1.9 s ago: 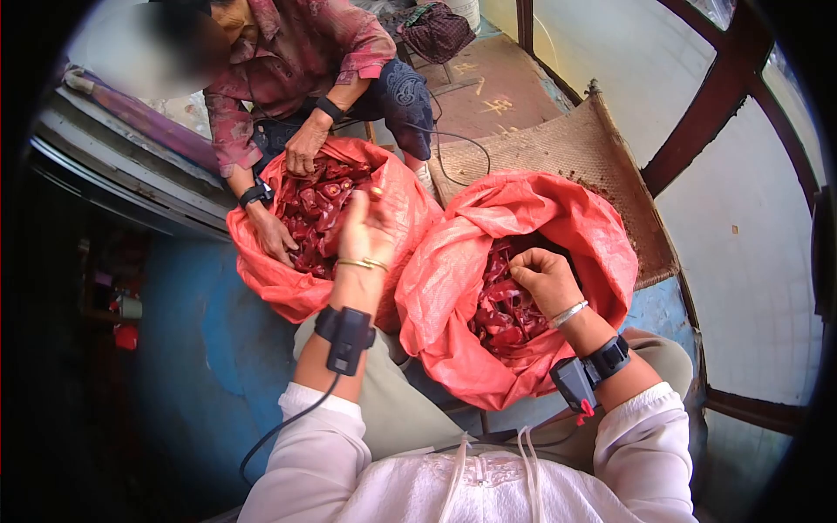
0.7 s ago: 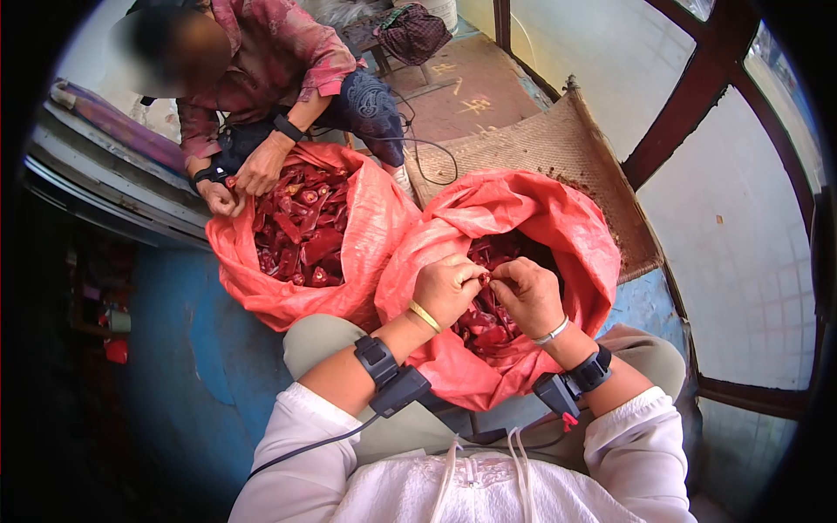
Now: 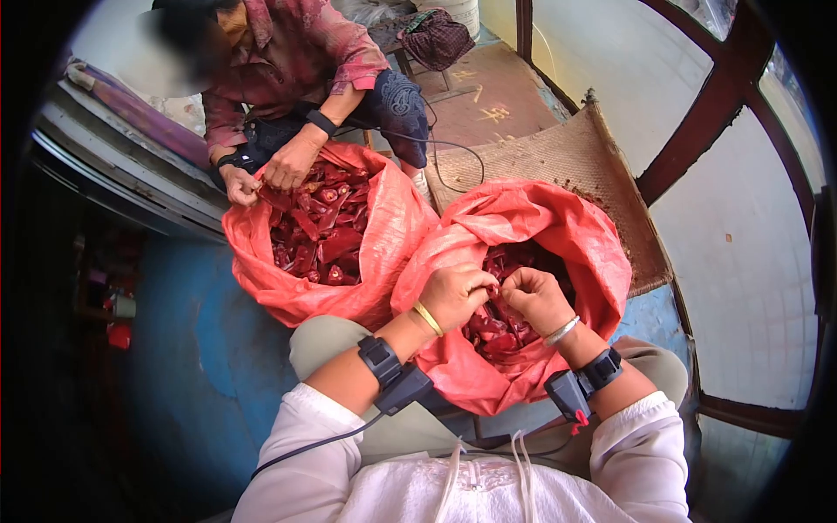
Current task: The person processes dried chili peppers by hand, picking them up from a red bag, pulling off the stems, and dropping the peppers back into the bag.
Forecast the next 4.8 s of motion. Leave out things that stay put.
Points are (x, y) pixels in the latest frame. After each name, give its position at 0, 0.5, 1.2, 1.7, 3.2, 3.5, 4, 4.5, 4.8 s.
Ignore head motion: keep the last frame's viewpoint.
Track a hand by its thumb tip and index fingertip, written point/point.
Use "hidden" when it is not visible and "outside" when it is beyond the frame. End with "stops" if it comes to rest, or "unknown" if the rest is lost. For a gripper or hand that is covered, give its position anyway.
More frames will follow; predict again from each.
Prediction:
red woven bag of chilies: (510, 294) (510, 294) (510, 294) (510, 294) (540, 262) (524, 303) (509, 287) stops
left hand: (486, 289)/(491, 284) (345, 210)/(358, 211) (506, 272)/(511, 271) (490, 268)/(497, 267) (470, 64)/(491, 42) (436, 222)/(451, 209) (444, 203)/(460, 189) (404, 243)/(408, 239) (399, 257)/(398, 247)
right hand: (504, 292)/(505, 294) (544, 274)/(544, 276) (558, 317)/(560, 290) (548, 316)/(549, 304) (591, 219)/(581, 226) (514, 340)/(502, 334) (460, 335)/(462, 330) (559, 324)/(568, 322) (548, 303)/(553, 297)

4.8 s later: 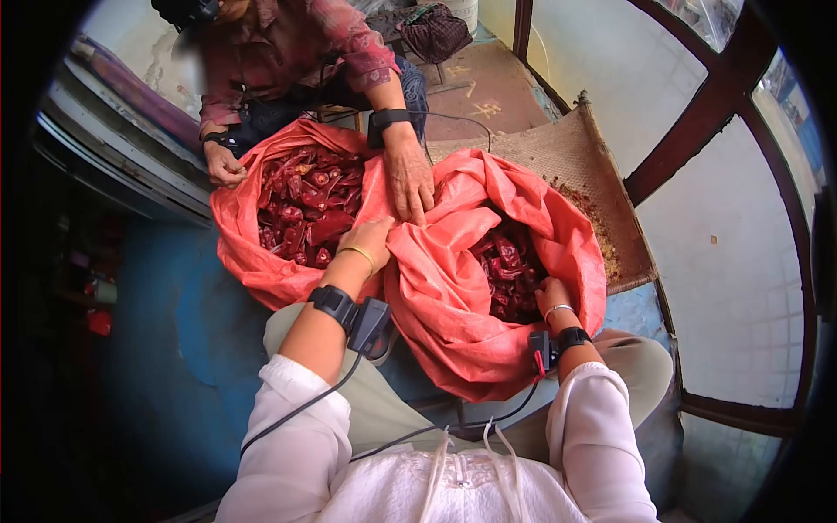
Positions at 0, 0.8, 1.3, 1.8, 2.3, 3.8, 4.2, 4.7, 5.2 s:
red woven bag of chilies: (494, 272) (474, 267) (483, 271) (486, 265) stops
dried red chili with yellow end: hidden hidden hidden (505, 273) (498, 258) (498, 265) (502, 267) (481, 232) (459, 230)
left hand: (390, 239)/(389, 229) (429, 271)/(411, 264) (472, 327)/(475, 312) (501, 291)/(506, 256) (489, 263)/(491, 253) (496, 273)/(498, 263) (500, 275)/(500, 265) (483, 239)/(484, 232) (462, 242)/(460, 235)
right hand: (535, 294)/(540, 288) (522, 295)/(524, 280) (531, 289)/(531, 281) (511, 282)/(512, 265) (516, 268)/(520, 256) (515, 261)/(514, 265) (517, 267)/(516, 268) (523, 265)/(522, 268) (511, 267)/(509, 266)

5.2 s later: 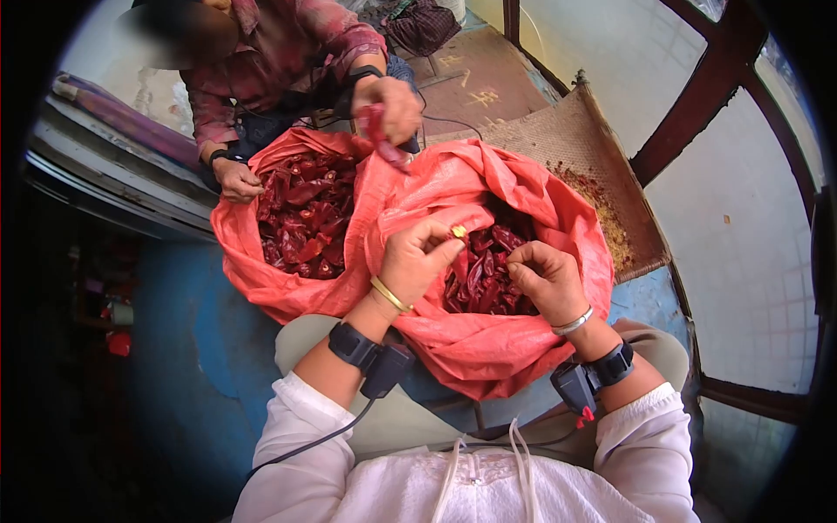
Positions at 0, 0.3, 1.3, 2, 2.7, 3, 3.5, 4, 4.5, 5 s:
dried red chili with yellow end: (454, 234) (491, 261) hidden hidden hidden hidden hidden hidden hidden hidden
red and pale yellow dried chili: hidden hidden hidden hidden hidden hidden hidden (511, 272) (506, 271) (416, 195)
left hand: (457, 247)/(455, 239) (493, 273)/(484, 266) (305, 202)/(327, 198) (481, 349)/(487, 325) (486, 287)/(481, 287) (477, 297)/(475, 295) (493, 320)/(477, 306) (506, 286)/(512, 260) (498, 271)/(506, 261) (393, 187)/(403, 189)
right hand: (512, 269)/(510, 268) (510, 269)/(510, 259) (513, 273)/(509, 274) (525, 314)/(524, 309) (526, 304)/(529, 302) (529, 311)/(529, 308) (526, 278)/(532, 280) (519, 266)/(514, 269) (521, 269)/(516, 262) (535, 239)/(528, 245)

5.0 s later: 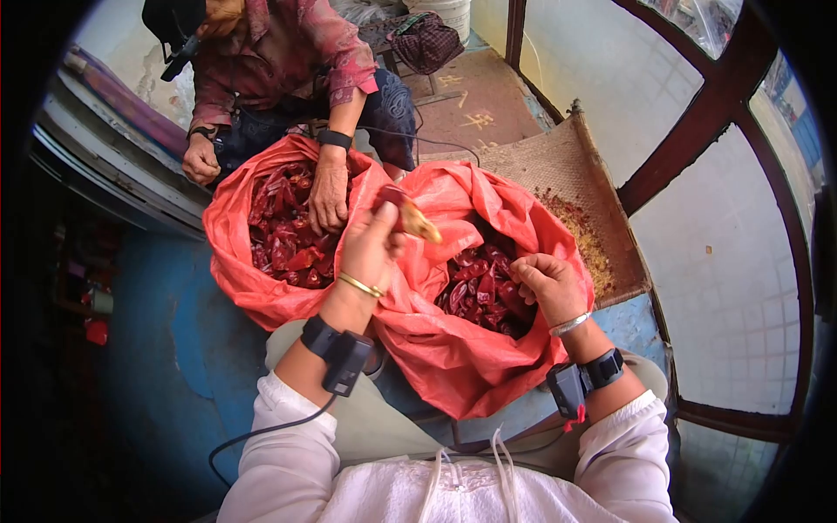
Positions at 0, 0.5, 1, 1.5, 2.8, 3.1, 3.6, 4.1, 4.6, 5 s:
dried red chili pepper: hidden hidden hidden (503, 303) (492, 291) (492, 291) (490, 290) (494, 288) stops
left hand: (389, 206)/(398, 208) (405, 222)/(425, 226) (475, 350)/(463, 340) (509, 325)/(499, 304) (491, 292)/(492, 285) (487, 294)/(491, 286) (485, 291)/(489, 282) (488, 294)/(492, 281) (485, 283)/(495, 274) (487, 290)/(485, 287)
right hand: (521, 264)/(514, 270) (501, 290)/(504, 286) (510, 299)/(511, 289) (503, 296)/(519, 294) (507, 291)/(509, 287) (505, 290)/(505, 285) (495, 290)/(501, 290) (507, 284)/(507, 285) (509, 278)/(511, 278) (510, 280)/(511, 279)

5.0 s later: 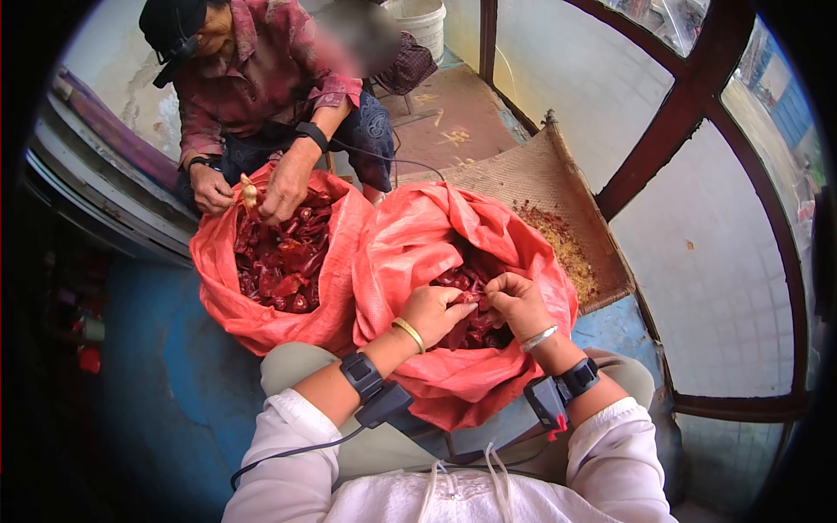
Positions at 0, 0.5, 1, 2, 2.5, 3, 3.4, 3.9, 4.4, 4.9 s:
dried red chili pepper: (469, 298) (318, 224) hidden hidden hidden hidden hidden hidden hidden hidden
dried red chili pepper: hidden hidden hidden hidden hidden (468, 296) (462, 307) (463, 300) (448, 284) (428, 288)
left hand: (467, 306)/(464, 302) (290, 227)/(303, 227) (288, 241)/(311, 238) (442, 324)/(433, 299) (452, 273)/(441, 254) (471, 311)/(460, 304) (460, 311)/(455, 308) (458, 306)/(459, 302) (455, 288)/(450, 288) (428, 280)/(432, 287)
right hand: (488, 294)/(488, 294) (491, 288)/(492, 287) (487, 290)/(486, 291) (480, 342)/(479, 323) (480, 325)/(478, 314) (481, 299)/(477, 303) (473, 300)/(476, 304) (477, 298)/(477, 298) (489, 314)/(492, 317) (521, 312)/(534, 307)

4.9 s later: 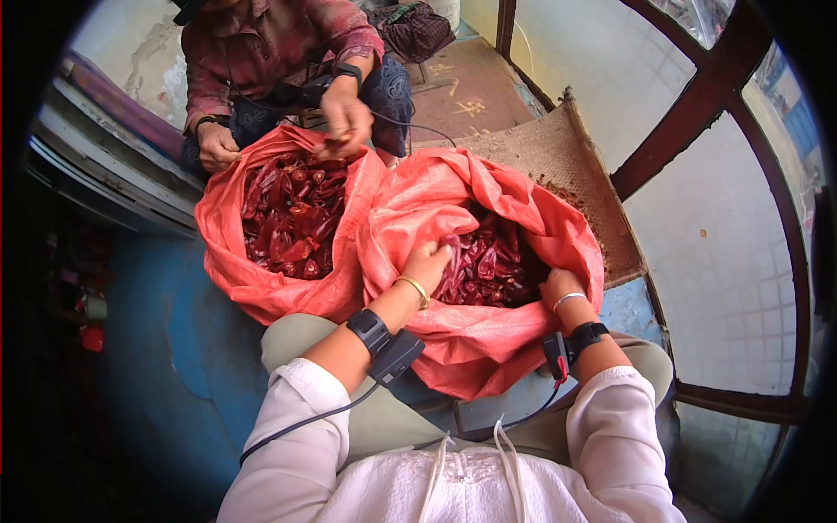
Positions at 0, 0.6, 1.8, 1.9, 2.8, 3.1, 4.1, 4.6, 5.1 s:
red woven bag of chilies: (480, 269) (476, 264) (501, 267) (503, 265) (502, 271) (508, 264) (492, 265) (484, 266) (482, 262)
dried red chili pepper: (449, 255) (409, 222) (434, 226) (442, 229) hidden hidden hidden hidden hidden
left hand: (449, 246)/(453, 254) (402, 205)/(406, 215) (433, 225)/(428, 228) (442, 230)/(435, 230) (294, 224)/(315, 219) (373, 211)/(385, 212) (459, 311)/(459, 307) (470, 332)/(449, 322) (463, 306)/(457, 294)
right hand: (540, 285)/(553, 280) (573, 221)/(562, 224) (639, 238)/(621, 224) (633, 230)/(614, 220) (567, 243)/(577, 227) (559, 246)/(576, 230) (519, 314)/(515, 305) (487, 296)/(494, 287) (486, 295)/(494, 289)

